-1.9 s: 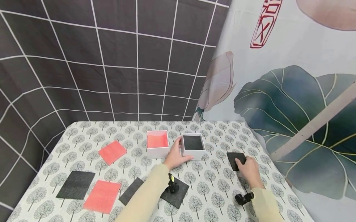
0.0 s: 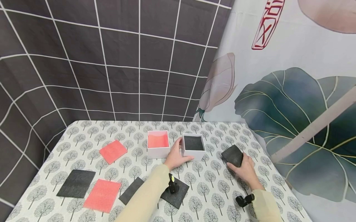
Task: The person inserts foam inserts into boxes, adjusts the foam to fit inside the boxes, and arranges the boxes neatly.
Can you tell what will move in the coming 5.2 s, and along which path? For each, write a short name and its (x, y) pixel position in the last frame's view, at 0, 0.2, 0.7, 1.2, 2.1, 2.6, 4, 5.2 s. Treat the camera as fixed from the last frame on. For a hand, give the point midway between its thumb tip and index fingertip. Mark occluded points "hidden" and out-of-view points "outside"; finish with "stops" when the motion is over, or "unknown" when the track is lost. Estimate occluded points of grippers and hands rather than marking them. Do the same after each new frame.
black foam sheet: (233, 156) (230, 155) (225, 152) (219, 150) (205, 145) (198, 143) (193, 142) (191, 143)
right hand: (239, 159) (237, 158) (230, 153) (223, 151) (209, 145) (202, 142) (194, 142) (190, 144)

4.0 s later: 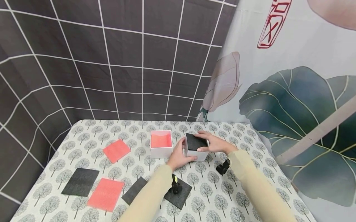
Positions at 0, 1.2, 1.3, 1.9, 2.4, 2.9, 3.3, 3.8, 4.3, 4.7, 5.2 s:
left hand: (193, 147) (194, 147) (194, 147) (194, 147) (194, 147) (194, 147) (193, 146) (189, 159) (182, 189) (179, 192) (178, 192)
right hand: (198, 143) (193, 144) (193, 144) (203, 141) (203, 142) (203, 139) (207, 136) (211, 140) (208, 145) (206, 146) (203, 148)

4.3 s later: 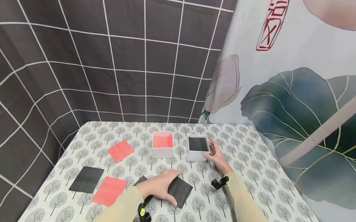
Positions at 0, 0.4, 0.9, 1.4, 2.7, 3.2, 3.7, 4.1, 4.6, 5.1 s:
black foam sheet: (178, 191) (177, 192) (177, 192) (178, 184) (187, 158) (192, 154) (195, 149) (197, 147) stops
left hand: (182, 188) (179, 191) (179, 191) (181, 184) (190, 159) (195, 156) (198, 151) (200, 148) (200, 146) (199, 145)

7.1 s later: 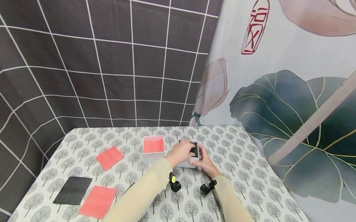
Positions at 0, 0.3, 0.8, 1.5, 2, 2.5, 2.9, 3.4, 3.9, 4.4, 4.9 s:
black foam sheet: (139, 206) (139, 206) (139, 206) (139, 206) (139, 206) (137, 205) (136, 199) (139, 196) (144, 192) (151, 185) (162, 179)
left hand: (197, 151) (196, 150) (189, 154) (177, 163) (158, 175) (145, 188) (140, 195) (142, 195) (147, 191) (155, 182) (168, 177)

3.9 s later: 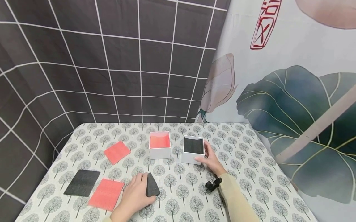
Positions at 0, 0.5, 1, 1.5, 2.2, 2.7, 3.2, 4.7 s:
black foam sheet: (151, 186) (157, 179) (168, 174) (180, 166) (191, 154) (196, 150) (197, 147) (195, 145)
left hand: (153, 186) (161, 177) (174, 172) (186, 164) (197, 155) (202, 151) (204, 148) (197, 140)

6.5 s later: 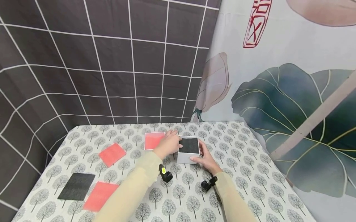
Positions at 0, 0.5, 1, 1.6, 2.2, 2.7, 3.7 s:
left hand: (184, 144) (184, 146) (198, 147) (197, 150) (196, 151) (196, 148) (189, 157)

